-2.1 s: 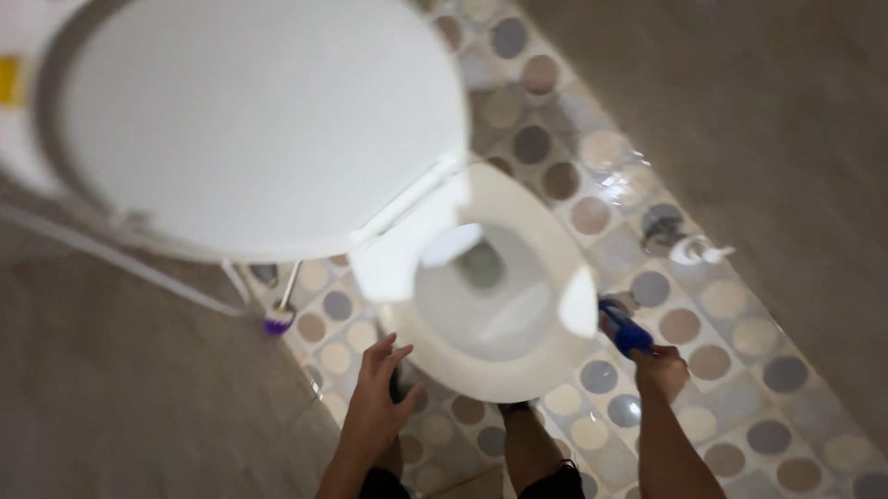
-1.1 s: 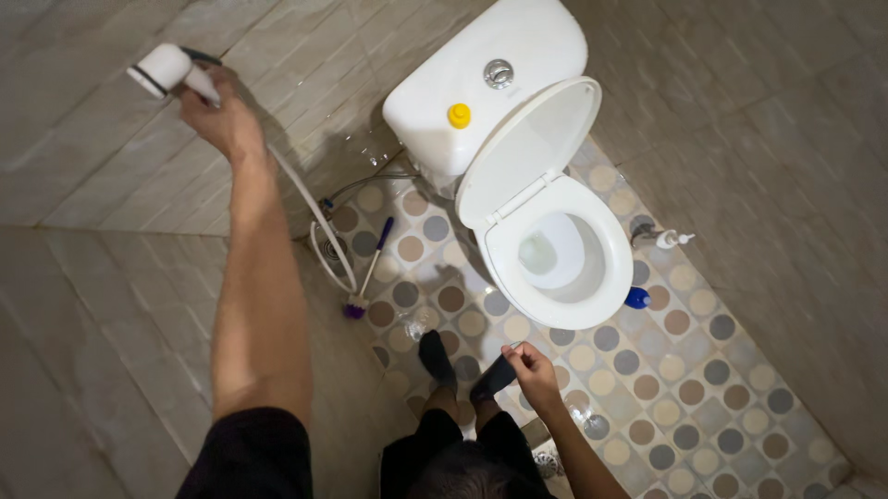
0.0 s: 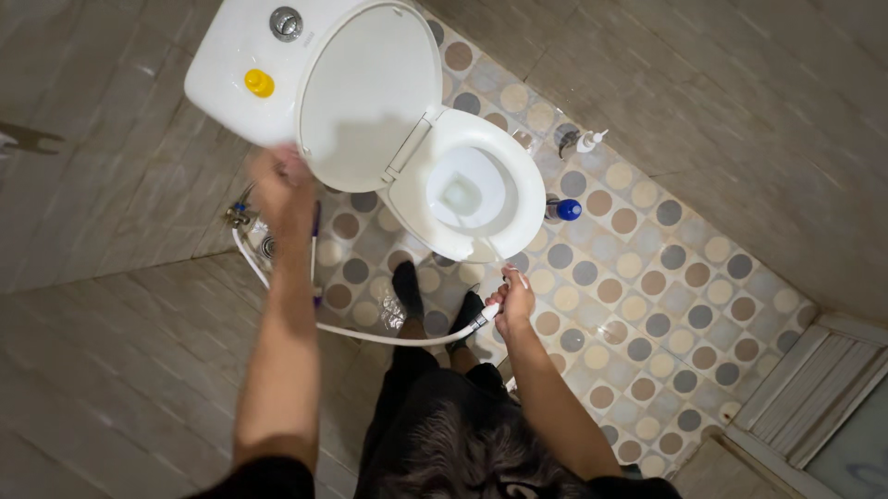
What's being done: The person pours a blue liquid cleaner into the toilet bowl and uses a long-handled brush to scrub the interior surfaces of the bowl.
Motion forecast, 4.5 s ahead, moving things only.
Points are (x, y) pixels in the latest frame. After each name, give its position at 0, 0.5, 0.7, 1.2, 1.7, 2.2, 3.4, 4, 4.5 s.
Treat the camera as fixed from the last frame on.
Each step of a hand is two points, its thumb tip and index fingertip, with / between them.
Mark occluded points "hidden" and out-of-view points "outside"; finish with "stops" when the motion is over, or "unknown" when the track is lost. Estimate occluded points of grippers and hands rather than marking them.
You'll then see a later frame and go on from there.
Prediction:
white bidet sprayer with hose: (502, 295) (504, 289) (501, 289) (524, 311) (518, 328) (520, 328) (559, 332) (544, 305) (532, 250)
yellow bottle cap: (258, 83) (258, 83) (234, 103) (485, 232) (467, 254) (433, 282) (239, 73) (242, 63) (242, 63)
left hand: (299, 160)/(292, 152) (258, 109)/(258, 62) (249, 109)/(227, 90) (466, 220)/(500, 225) (452, 252)/(468, 253) (430, 270)/(431, 286) (255, 77)/(229, 61) (503, 286)/(503, 259) (526, 254)/(516, 254)
right hand: (510, 272)/(508, 268) (510, 264)/(510, 265) (509, 262)/(509, 263) (529, 285)/(527, 278) (524, 303)/(525, 305) (523, 300)/(528, 300) (573, 315)/(571, 310) (558, 288)/(557, 287) (571, 231)/(581, 235)

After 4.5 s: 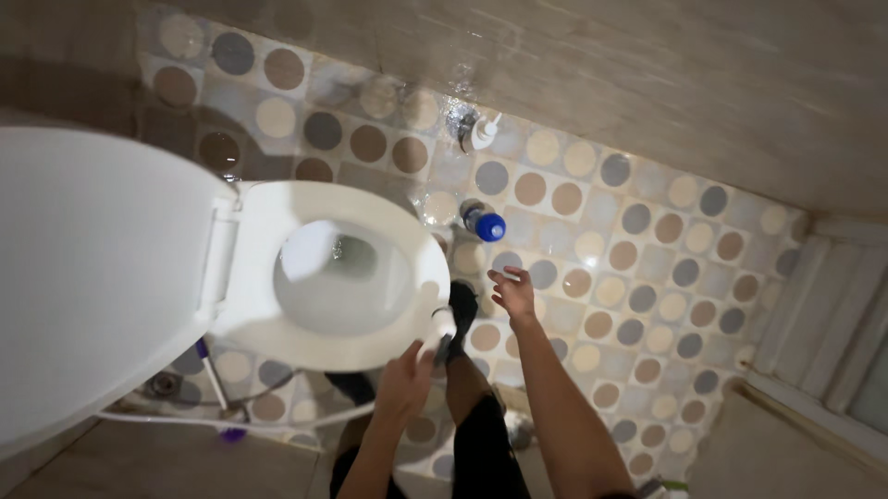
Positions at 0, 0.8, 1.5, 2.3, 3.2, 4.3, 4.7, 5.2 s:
blue cleaner bottle: (483, 222) (477, 310) outside outside outside outside outside outside
white bidet sprayer with hose: (438, 337) (397, 381) outside outside hidden outside outside outside
small translucent bottle plug: (495, 230) (429, 355) hidden hidden hidden hidden outside outside
left hand: (429, 353)/(421, 347) (399, 396)/(383, 382) outside outside unknown
right hand: (490, 272)/(506, 266) (481, 346)/(488, 324) unknown

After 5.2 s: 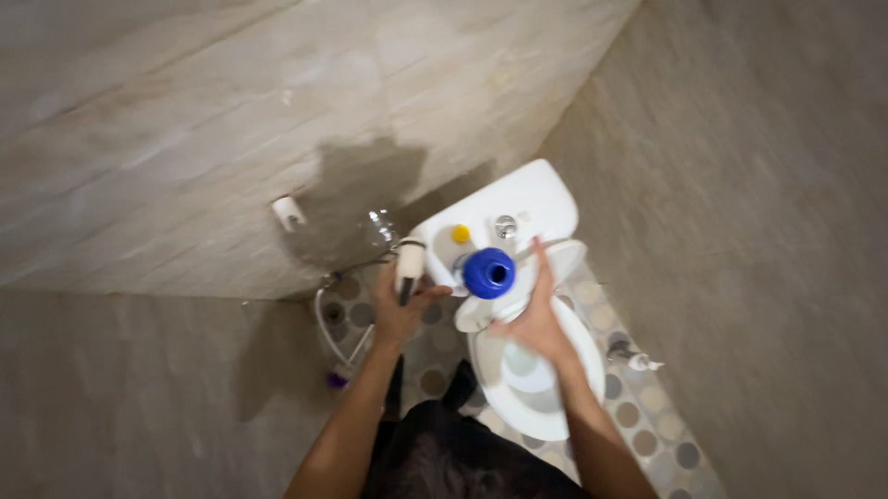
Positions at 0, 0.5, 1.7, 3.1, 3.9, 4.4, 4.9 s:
blue cleaner bottle: (484, 273) (478, 253) (475, 239) stops
white bidet sprayer with hose: (408, 268) (409, 264) (438, 213) (450, 218) stops
left hand: (454, 281)/(432, 263) (403, 280)/(402, 265) (430, 193)/(420, 240) (446, 193)/(427, 241) (451, 193)/(431, 241) stops
right hand: (500, 260)/(541, 200) (447, 262)/(497, 233) (444, 247)/(495, 219) stops

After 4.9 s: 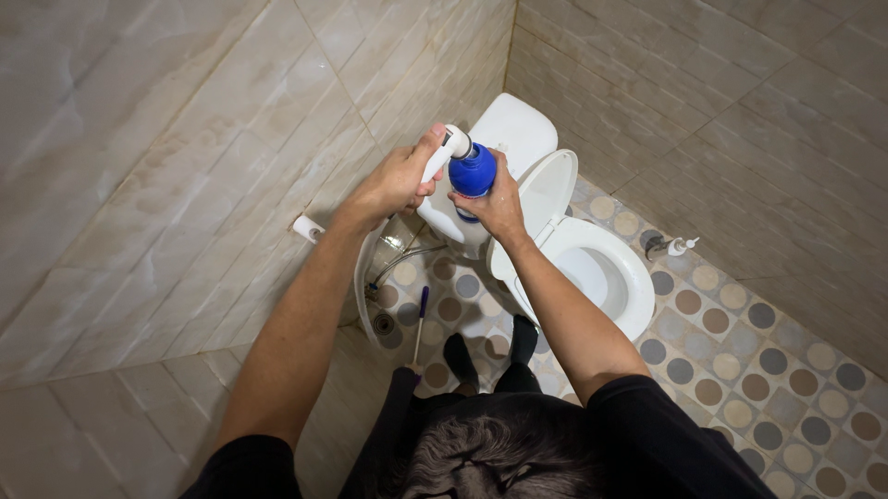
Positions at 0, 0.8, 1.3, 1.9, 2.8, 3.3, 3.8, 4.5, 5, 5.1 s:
white bidet sprayer with hose: (445, 150) (383, 151) (430, 171) (435, 177) (440, 172) stops
yellow bottle cap: hidden hidden hidden hidden hidden hidden hidden hidden (468, 149) (493, 114)
small translucent bottle plug: (501, 146) (501, 146) (501, 146) (503, 133) (460, 139) (462, 144) (462, 142) (474, 153) stops
left hand: (436, 124)/(433, 178) (392, 163)/(395, 182) (474, 193)/(440, 164) (483, 191)/(442, 152) (481, 187)/(447, 162) stops
right hand: (448, 196)/(481, 152) (447, 190)/(482, 149) (468, 208)/(488, 156) (502, 139)/(503, 129) (470, 155)/(473, 146) (468, 155)/(466, 145) (483, 154)/(473, 134) (488, 135)/(483, 116) (465, 160)/(462, 151) (493, 125)/(490, 107)

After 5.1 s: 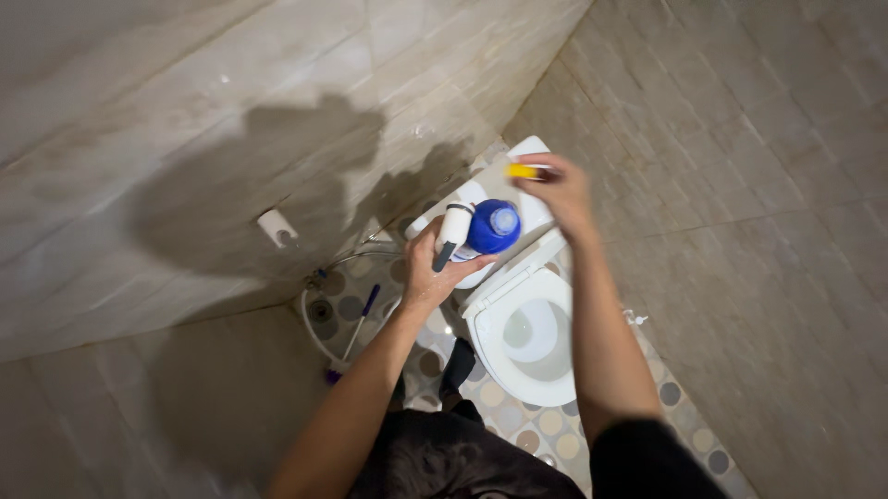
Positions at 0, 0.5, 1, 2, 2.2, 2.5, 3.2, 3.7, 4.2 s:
blue cleaner bottle: (490, 229) (484, 226) (487, 230) (478, 231) (495, 225) (489, 225) (493, 224) (577, 305) (589, 368)
white bidet sprayer with hose: (452, 230) (451, 231) (449, 233) (439, 233) (453, 233) (447, 233) (452, 231) (381, 275) (401, 282)
yellow bottle cap: (523, 172) (500, 224) (503, 219) (507, 215) (507, 214) (508, 212) (504, 212) (663, 275) hidden
left hand: (495, 255)/(469, 217) (493, 255)/(466, 219) (496, 255)/(469, 217) (495, 252)/(475, 217) (493, 245)/(467, 212) (491, 251)/(465, 215) (480, 253)/(456, 222) (416, 290)/(399, 265) (419, 306)/(405, 296)
right hand: (520, 183)/(521, 162) (504, 238)/(497, 216) (502, 200)/(532, 200) (458, 166)/(489, 100) (468, 156)/(503, 95) (504, 228)/(508, 191) (459, 239)/(520, 182) (664, 277)/(654, 263) (651, 368)/(623, 349)

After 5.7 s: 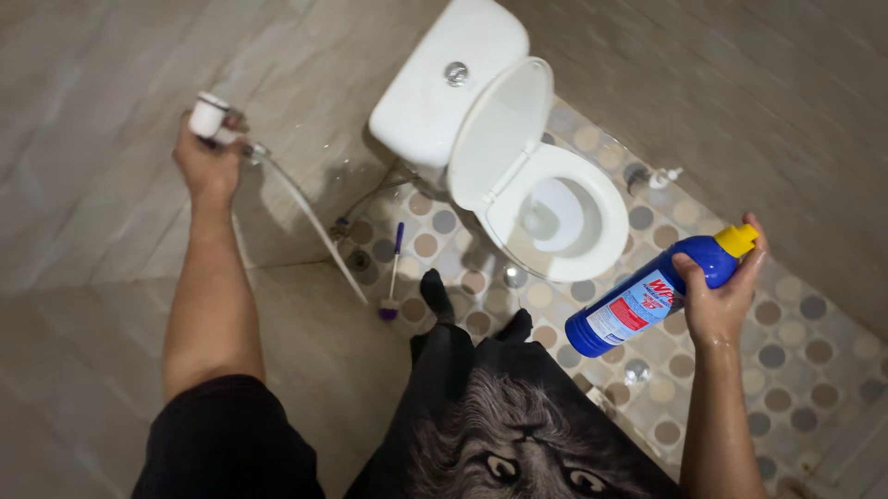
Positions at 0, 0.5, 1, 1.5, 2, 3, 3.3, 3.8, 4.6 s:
blue cleaner bottle: (649, 298) (638, 298) (668, 299) (682, 301) (669, 298) (588, 322) (580, 313) (597, 273) (671, 278)
white bidet sprayer with hose: (215, 122) (248, 155) stops
yellow bottle cap: (738, 240) (716, 248) (761, 274) (784, 291) (871, 268) hidden hidden hidden (749, 263)
small translucent bottle plug: hidden hidden hidden hidden (708, 265) (594, 256) hidden hidden hidden
left hand: (242, 140)/(221, 118) (589, 304)/(584, 238) (663, 334)/(673, 274) (672, 340)/(694, 286) (660, 339)/(683, 285) (607, 321)/(605, 326) (602, 320)/(596, 317) (608, 301)/(589, 268) (684, 297)/(661, 261)
right hand: (680, 258)/(745, 222) (659, 266)/(698, 242) (738, 276)/(761, 264) (799, 307)/(792, 247) (856, 277)/(853, 287) (592, 292)/(590, 305) (590, 293)/(586, 299) (650, 319)/(653, 306) (764, 255)/(726, 249)

